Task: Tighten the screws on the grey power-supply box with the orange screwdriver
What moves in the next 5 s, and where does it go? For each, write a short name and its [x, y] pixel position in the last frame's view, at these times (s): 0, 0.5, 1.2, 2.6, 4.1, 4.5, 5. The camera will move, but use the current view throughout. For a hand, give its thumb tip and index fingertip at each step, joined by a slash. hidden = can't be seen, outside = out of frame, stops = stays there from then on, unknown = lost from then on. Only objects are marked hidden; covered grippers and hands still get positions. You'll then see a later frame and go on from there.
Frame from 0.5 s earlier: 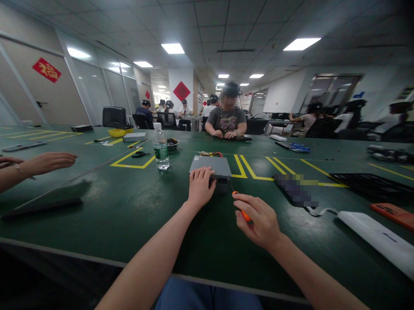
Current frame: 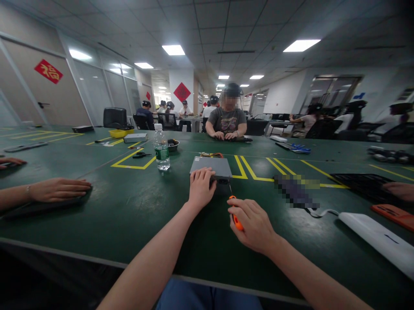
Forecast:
orange and black screwdriver: [234, 203] [241, 198] stops
right hand: [234, 217]/[229, 212] [240, 211]/[239, 208] [242, 212]/[234, 206] [239, 211]/[232, 209] [239, 207]/[240, 202] [240, 207]/[244, 206] [239, 209]/[240, 203]

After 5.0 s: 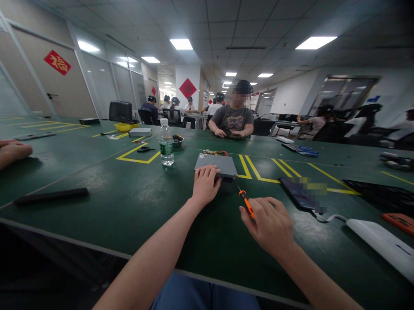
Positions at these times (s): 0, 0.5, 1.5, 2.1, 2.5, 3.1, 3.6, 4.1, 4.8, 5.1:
orange and black screwdriver: [245, 198] [246, 198] [234, 197] [226, 200] [230, 198] [228, 200] [229, 198] [229, 200] [227, 197] [237, 195]
right hand: [244, 208]/[246, 203] [247, 206]/[249, 202] [236, 208]/[235, 202] [225, 225]/[220, 211] [231, 218]/[230, 205] [227, 222]/[227, 209] [230, 220]/[230, 208] [228, 221]/[229, 207] [227, 219]/[221, 208] [240, 207]/[236, 201]

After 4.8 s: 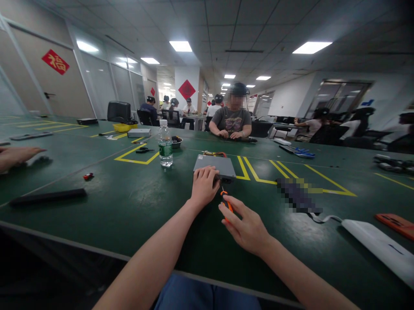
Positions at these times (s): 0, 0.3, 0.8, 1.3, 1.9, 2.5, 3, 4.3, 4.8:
orange and black screwdriver: [226, 198] [235, 196] [234, 198] [234, 197] [232, 198] [229, 201] [226, 205] [252, 199] [240, 203]
right hand: [225, 220]/[220, 208] [239, 208]/[234, 202] [233, 210]/[233, 205] [234, 206]/[233, 204] [233, 208]/[228, 207] [230, 215]/[230, 213] [224, 216]/[226, 206] [255, 203]/[255, 200] [241, 214]/[237, 209]

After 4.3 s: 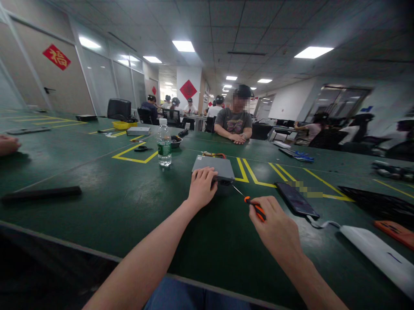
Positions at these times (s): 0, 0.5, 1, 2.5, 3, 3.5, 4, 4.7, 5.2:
orange and black screwdriver: [250, 202] [239, 206] [237, 204] [241, 202] [241, 201] [243, 202] [241, 201] [240, 206] [242, 206]
right hand: [254, 206]/[253, 204] [239, 217]/[235, 212] [235, 219]/[232, 208] [238, 214]/[237, 208] [242, 213]/[241, 209] [244, 211]/[244, 205] [239, 213]/[242, 206] [236, 215]/[239, 210] [238, 214]/[242, 215]

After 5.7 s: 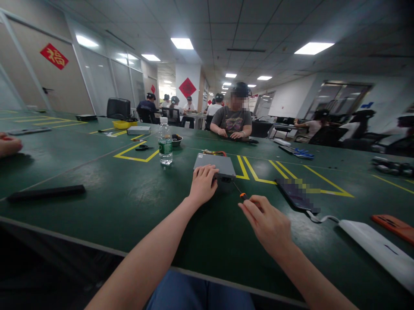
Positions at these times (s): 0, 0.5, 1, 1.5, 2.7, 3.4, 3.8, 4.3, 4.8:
orange and black screwdriver: [245, 199] [242, 200] [243, 198] [244, 199] [234, 198] [225, 199] [222, 200] [228, 198] [228, 199]
right hand: [245, 206]/[244, 205] [245, 209]/[240, 203] [246, 208]/[243, 200] [245, 210]/[242, 206] [237, 209]/[232, 206] [225, 221]/[220, 210] [218, 222]/[217, 207] [229, 220]/[220, 205] [230, 219]/[226, 203]

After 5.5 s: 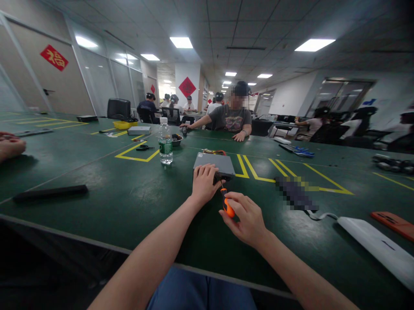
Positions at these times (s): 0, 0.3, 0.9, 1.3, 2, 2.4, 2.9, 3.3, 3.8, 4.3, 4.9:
left hand: [224, 180]/[220, 171] [221, 180]/[220, 171] [217, 179]/[220, 170] stops
right hand: [224, 213]/[223, 206] [225, 216]/[219, 202] [226, 215]/[219, 201] [225, 213]/[228, 204] [222, 219]/[215, 206] [220, 220]/[218, 207] [224, 214]/[226, 208] [227, 216]/[223, 204] [232, 206]/[231, 204] [230, 209]/[225, 201] [226, 214]/[223, 203]

